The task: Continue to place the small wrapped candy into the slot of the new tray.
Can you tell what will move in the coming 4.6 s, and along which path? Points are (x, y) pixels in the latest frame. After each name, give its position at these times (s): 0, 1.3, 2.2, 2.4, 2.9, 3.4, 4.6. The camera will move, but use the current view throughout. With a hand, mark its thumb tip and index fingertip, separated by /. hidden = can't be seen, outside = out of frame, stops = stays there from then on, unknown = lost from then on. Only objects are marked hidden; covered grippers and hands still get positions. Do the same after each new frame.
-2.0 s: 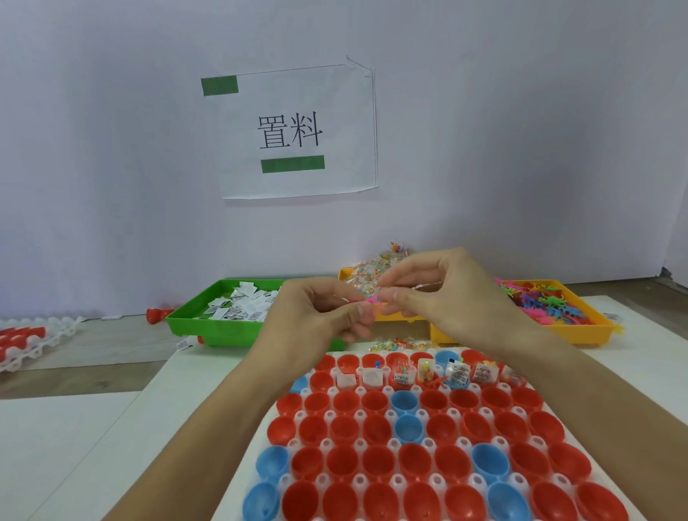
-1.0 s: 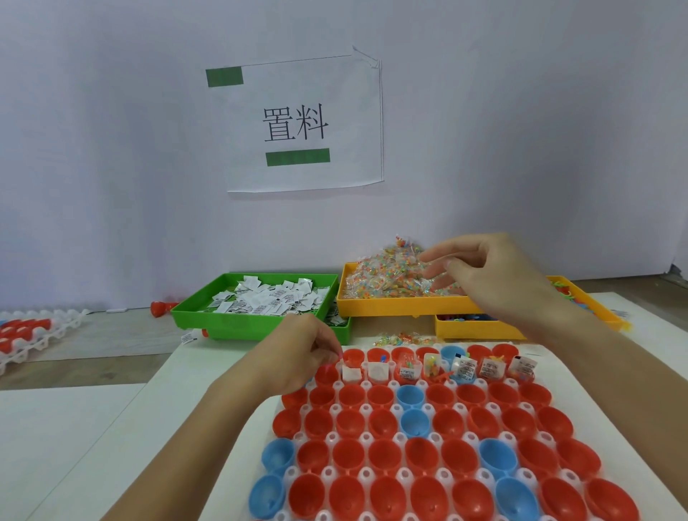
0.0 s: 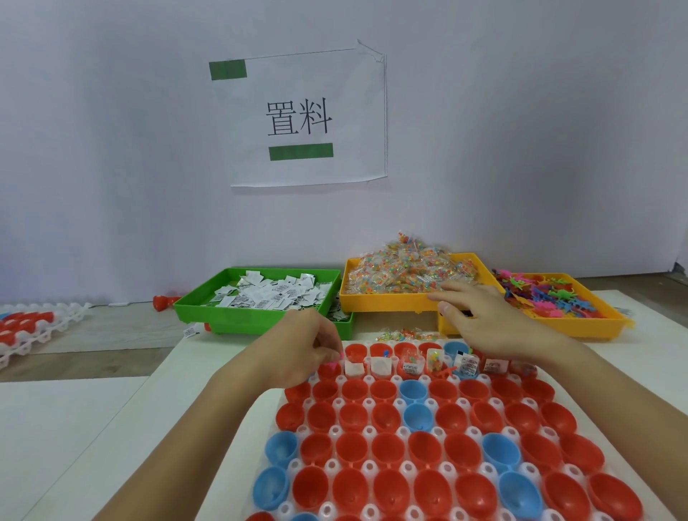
small clear-wrapped candy: hidden (448, 276) (382, 300) (380, 292) (381, 287) (384, 295) (381, 304)
left hand: (337, 350)/(344, 354) (344, 317)/(348, 323) (380, 293)/(384, 290) (375, 286)/(380, 283) (372, 278)/(374, 286) (383, 303)/(374, 302) (391, 321)/(385, 308)
right hand: (439, 301)/(424, 291) (452, 272)/(446, 268) (385, 296)/(385, 276) (385, 288)/(379, 289) (385, 286)/(383, 285) (388, 294)/(383, 292) (374, 306)/(385, 296)

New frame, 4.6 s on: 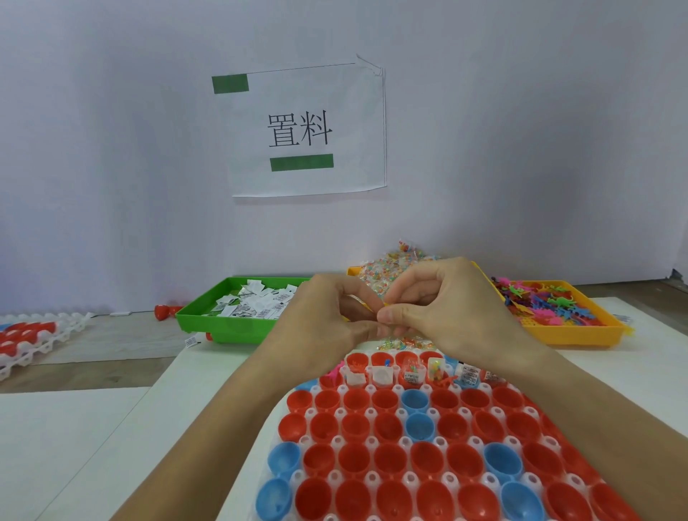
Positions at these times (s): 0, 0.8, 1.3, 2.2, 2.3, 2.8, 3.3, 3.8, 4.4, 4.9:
small clear-wrapped candy: (382, 314) (345, 343) (327, 358) (331, 374) stops
left hand: (392, 331)/(385, 318) (348, 332)/(347, 325) (327, 358)/(330, 351) (332, 362)/(341, 361) (336, 365)/(342, 362) (333, 379)/(337, 373) (339, 365)/(344, 362) (334, 333)/(328, 343) (285, 300)/(297, 299) (309, 296)/(305, 300)
right hand: (375, 316)/(385, 306) (387, 293)/(380, 290) (401, 284)/(391, 279) (405, 276)/(393, 276) (405, 276)/(394, 275) (409, 273)/(395, 271) (413, 271)/(399, 271) (418, 265)/(406, 265) (426, 259)/(416, 259) (437, 248)/(425, 248)

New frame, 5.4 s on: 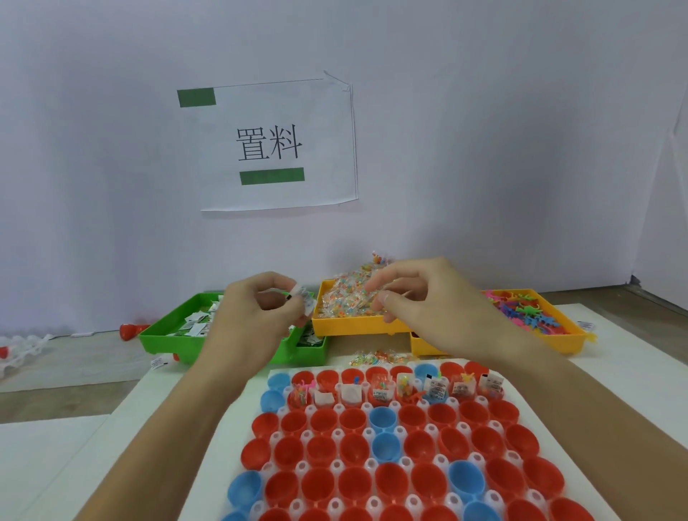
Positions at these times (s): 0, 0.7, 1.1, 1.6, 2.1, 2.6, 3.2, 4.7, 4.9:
folded white paper slip: (298, 293) (345, 326) (352, 326) (340, 335) (343, 331) (348, 337) (295, 363) (300, 399) (301, 398)
left hand: (305, 291)/(307, 297) (347, 318)/(342, 325) (347, 310)/(346, 323) (342, 333)/(335, 323) (346, 330)/(338, 318) (357, 340)/(350, 323) (299, 359)/(301, 358) (308, 394)/(307, 381) (308, 394)/(309, 379)
right hand: (378, 290)/(362, 290) (353, 320)/(351, 328) (360, 317)/(355, 318) (347, 327)/(335, 320) (355, 309)/(344, 287) (355, 322)/(346, 296) (368, 301)/(353, 289) (380, 284)/(363, 280) (382, 284)/(363, 280)

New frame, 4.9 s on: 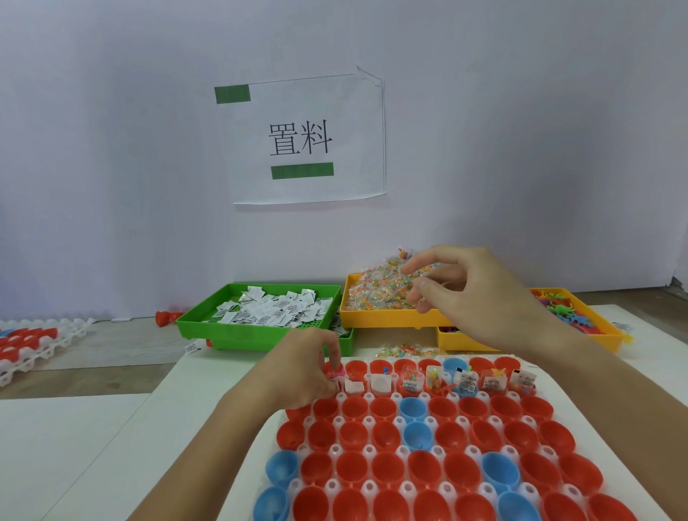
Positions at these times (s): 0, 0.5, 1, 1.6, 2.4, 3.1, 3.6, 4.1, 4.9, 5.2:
small pink plastic toy: hidden hidden hidden hidden hidden hidden (421, 311) (393, 308) (355, 305) (366, 307)
small red plastic toy: hidden hidden hidden hidden hidden hidden (429, 300) (389, 322) (555, 204) (570, 242)
left hand: (338, 382)/(340, 367) (339, 371)/(334, 372) (341, 375)/(337, 377) (343, 379)/(347, 359) (365, 320)/(380, 299) (379, 325)/(397, 311) (429, 319)/(430, 305) (385, 323)/(403, 330) (347, 289)/(375, 301) (360, 292)/(376, 293)
right hand: (416, 276)/(398, 272) (417, 276)/(400, 270) (419, 271)/(404, 270) (493, 273)/(478, 277) (556, 318)/(542, 316) (565, 270)/(546, 268) (437, 244)/(404, 259) (388, 314)/(379, 291) (567, 195)/(567, 187) (576, 244)/(570, 233)

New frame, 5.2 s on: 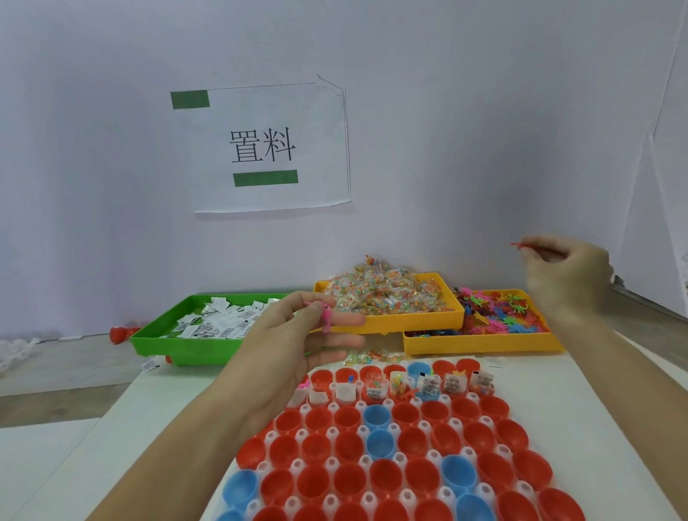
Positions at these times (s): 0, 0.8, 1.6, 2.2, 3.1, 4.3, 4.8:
small pink plastic toy: (327, 317) (351, 305) (341, 315) (265, 365) (267, 392) stops
left hand: (321, 302)/(336, 302) (340, 306)/(348, 301) (348, 322)/(344, 313) (273, 354)/(276, 356) (273, 374)/(281, 377) (273, 380)/(280, 382) (269, 384)/(272, 385)
right hand: (526, 248)/(520, 237) (355, 311)/(351, 322) (351, 312)/(344, 325) (363, 305)/(353, 309) (382, 298)/(370, 306) (424, 302)/(411, 307) (366, 292)/(378, 296)

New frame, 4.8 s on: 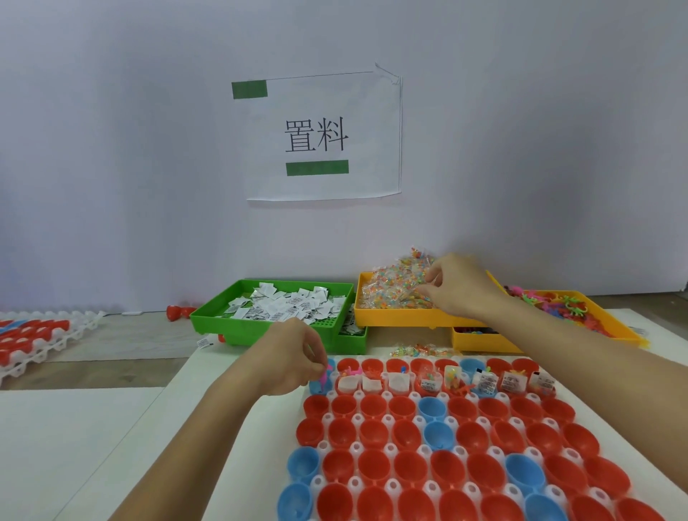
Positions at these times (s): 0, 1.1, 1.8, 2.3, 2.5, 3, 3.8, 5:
small clear-wrapped candy: (416, 291) (324, 366) (316, 361) (320, 315) (324, 316) (324, 317) (328, 319) (317, 379)
left hand: (322, 368)/(326, 369) (318, 370)/(320, 364) (310, 345)/(314, 351) (312, 322)/(311, 314) (314, 319)/(319, 309) (321, 309)/(323, 308) (323, 321)/(329, 316) (311, 373)/(307, 372)
right hand: (416, 285)/(427, 289) (333, 360)/(321, 363) (321, 353)/(313, 359) (325, 298)/(320, 306) (324, 297)/(322, 313) (330, 312)/(326, 316) (332, 319)/(331, 310) (321, 370)/(313, 373)

